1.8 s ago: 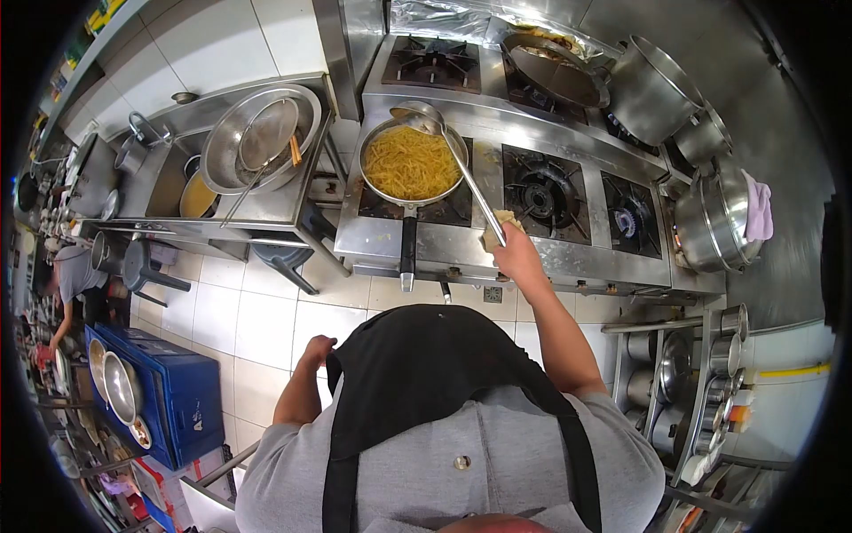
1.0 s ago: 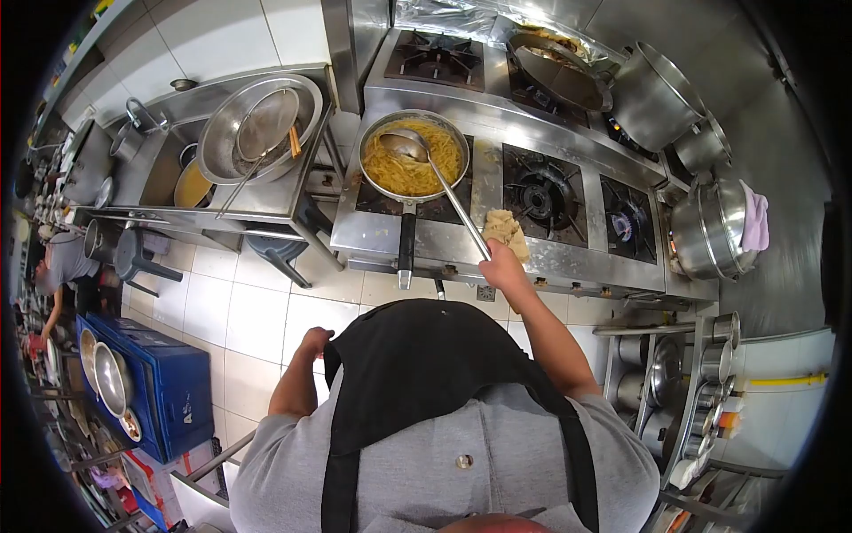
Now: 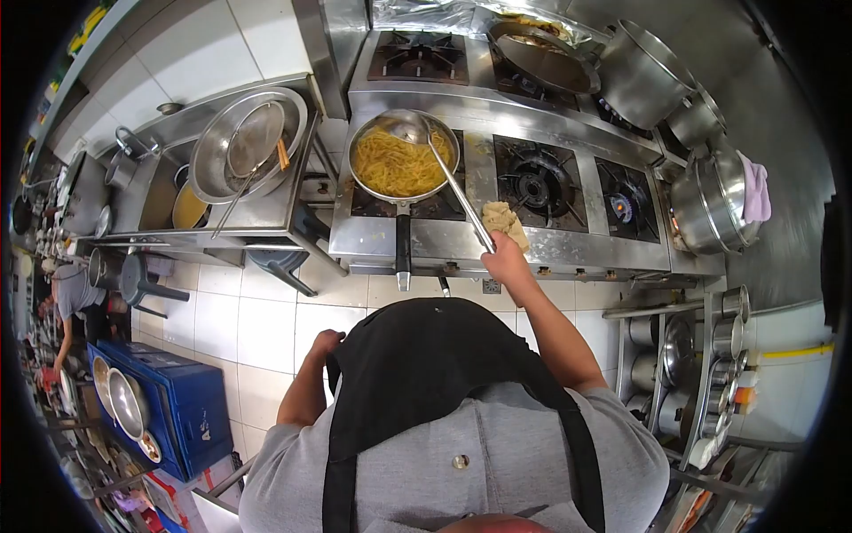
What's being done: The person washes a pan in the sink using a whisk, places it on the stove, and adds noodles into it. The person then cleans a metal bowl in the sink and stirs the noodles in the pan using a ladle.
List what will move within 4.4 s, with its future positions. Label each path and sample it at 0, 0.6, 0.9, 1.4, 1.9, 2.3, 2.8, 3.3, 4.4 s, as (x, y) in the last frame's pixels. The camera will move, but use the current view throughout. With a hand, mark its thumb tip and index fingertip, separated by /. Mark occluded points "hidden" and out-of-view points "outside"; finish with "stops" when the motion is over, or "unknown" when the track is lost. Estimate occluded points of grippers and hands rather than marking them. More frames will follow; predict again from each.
steel ladle with wooden handle: (453, 183) (533, 195) stops
beige cloth: (503, 223) (503, 223) (503, 223) (503, 223) (503, 223) (503, 223) (503, 223) (503, 223) (464, 287)
left hand: (346, 341)/(345, 338) (347, 354)/(344, 350) (361, 358)/(357, 357) (385, 378)/(380, 379) (391, 381)/(385, 382) (396, 376)/(389, 376) (411, 382)/(404, 387) (410, 374)/(406, 380) (458, 265)/(479, 260)
right hand: (488, 253)/(489, 242) (531, 242)/(532, 243) (589, 273)/(585, 275) (585, 267)/(572, 266) (554, 281)/(547, 287) (508, 333)/(509, 335) (529, 310)/(531, 316) (527, 319)/(529, 323) (501, 277)/(484, 274)

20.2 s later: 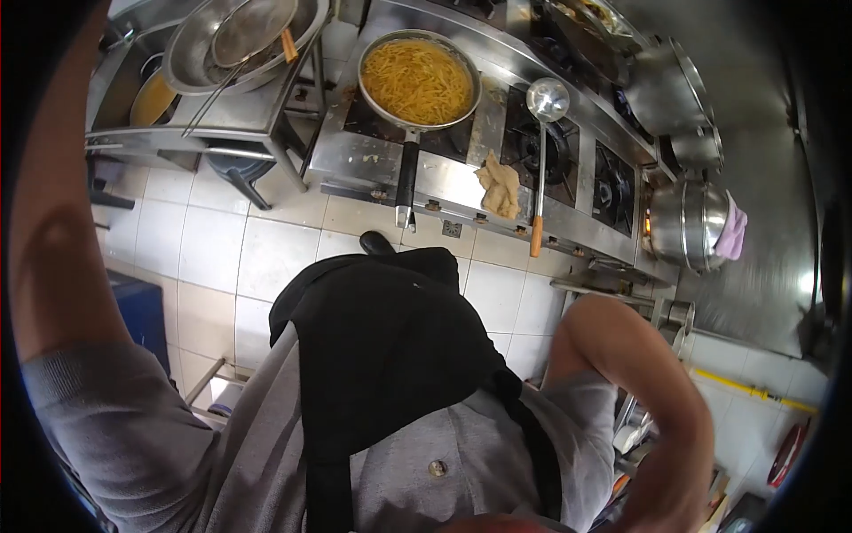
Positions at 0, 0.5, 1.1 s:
beige cloth: (499, 185) (491, 182) (481, 178)

